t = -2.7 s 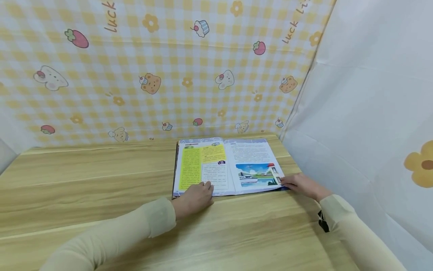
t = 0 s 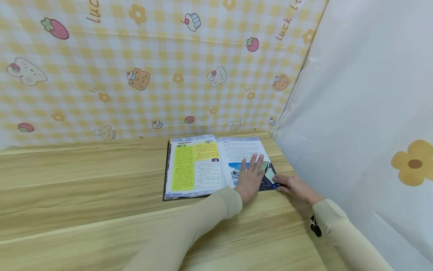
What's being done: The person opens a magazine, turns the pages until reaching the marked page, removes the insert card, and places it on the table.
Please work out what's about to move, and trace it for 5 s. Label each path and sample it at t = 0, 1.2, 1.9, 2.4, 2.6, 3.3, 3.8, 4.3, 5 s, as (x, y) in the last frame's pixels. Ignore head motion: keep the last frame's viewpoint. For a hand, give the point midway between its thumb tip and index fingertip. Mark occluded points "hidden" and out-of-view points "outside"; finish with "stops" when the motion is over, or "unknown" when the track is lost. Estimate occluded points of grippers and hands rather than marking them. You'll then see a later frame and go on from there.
left hand: (259, 176) (225, 187) (200, 192) (210, 194) (211, 194) (233, 190) (255, 186) (270, 177) (247, 162)
right hand: (273, 185) (275, 183) (274, 183) (277, 185) (278, 185) (279, 180) (280, 178) (279, 177) (270, 184)

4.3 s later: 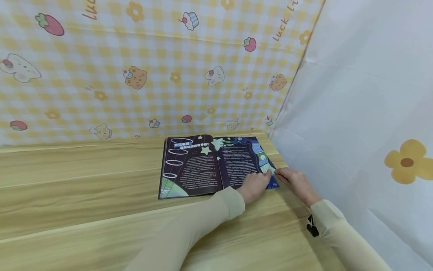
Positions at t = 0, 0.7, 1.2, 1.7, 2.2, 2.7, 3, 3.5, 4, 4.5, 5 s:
left hand: (266, 176) (244, 161) (213, 172) (191, 180) (184, 184) (185, 194) (189, 189) (244, 188) (261, 184) (261, 182) (263, 176)
right hand: (275, 176) (266, 182) (266, 184) (267, 183) (268, 183) (271, 187) (271, 186) (271, 184) stops

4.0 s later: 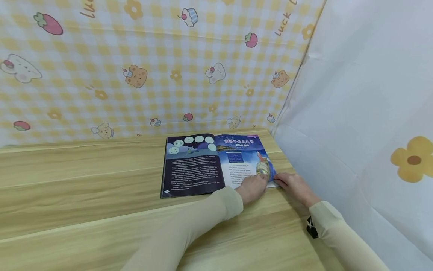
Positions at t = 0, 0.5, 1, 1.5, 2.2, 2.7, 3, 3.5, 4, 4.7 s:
left hand: (264, 182) (263, 181) (265, 175) (259, 175) (225, 176) (198, 185) (192, 190) (188, 195) (194, 194) (193, 195)

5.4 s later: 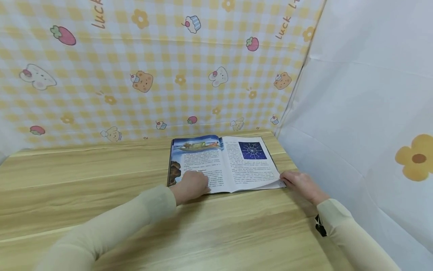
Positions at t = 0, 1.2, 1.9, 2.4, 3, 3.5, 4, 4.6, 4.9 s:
left hand: (204, 190) (262, 184) (264, 173) (264, 172) (257, 175) (256, 178) (247, 177) (224, 181) (217, 187)

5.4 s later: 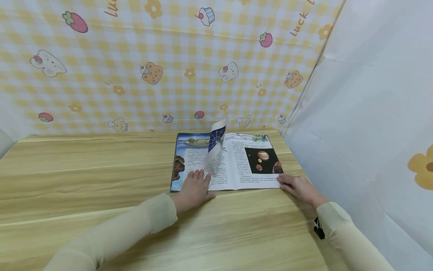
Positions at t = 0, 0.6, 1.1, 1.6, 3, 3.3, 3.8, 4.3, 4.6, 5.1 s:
left hand: (209, 186) (193, 190) (189, 201) (192, 199) (210, 189) (243, 188) (266, 191) (269, 185) (270, 182) (271, 177)
right hand: (278, 184) (278, 183) (279, 184) (279, 184) (283, 184) (283, 182) (283, 181) (284, 181) (284, 181) (286, 177)

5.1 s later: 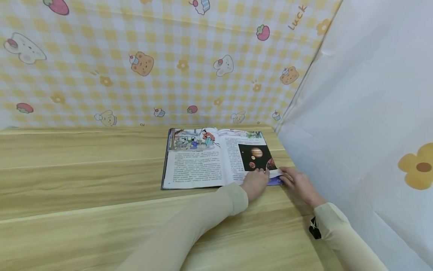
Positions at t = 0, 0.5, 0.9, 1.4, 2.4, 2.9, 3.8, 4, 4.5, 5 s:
left hand: (265, 175) (268, 169) (259, 166) (260, 175) (238, 170) (214, 169) (203, 176) (203, 176) (210, 174) (240, 183)

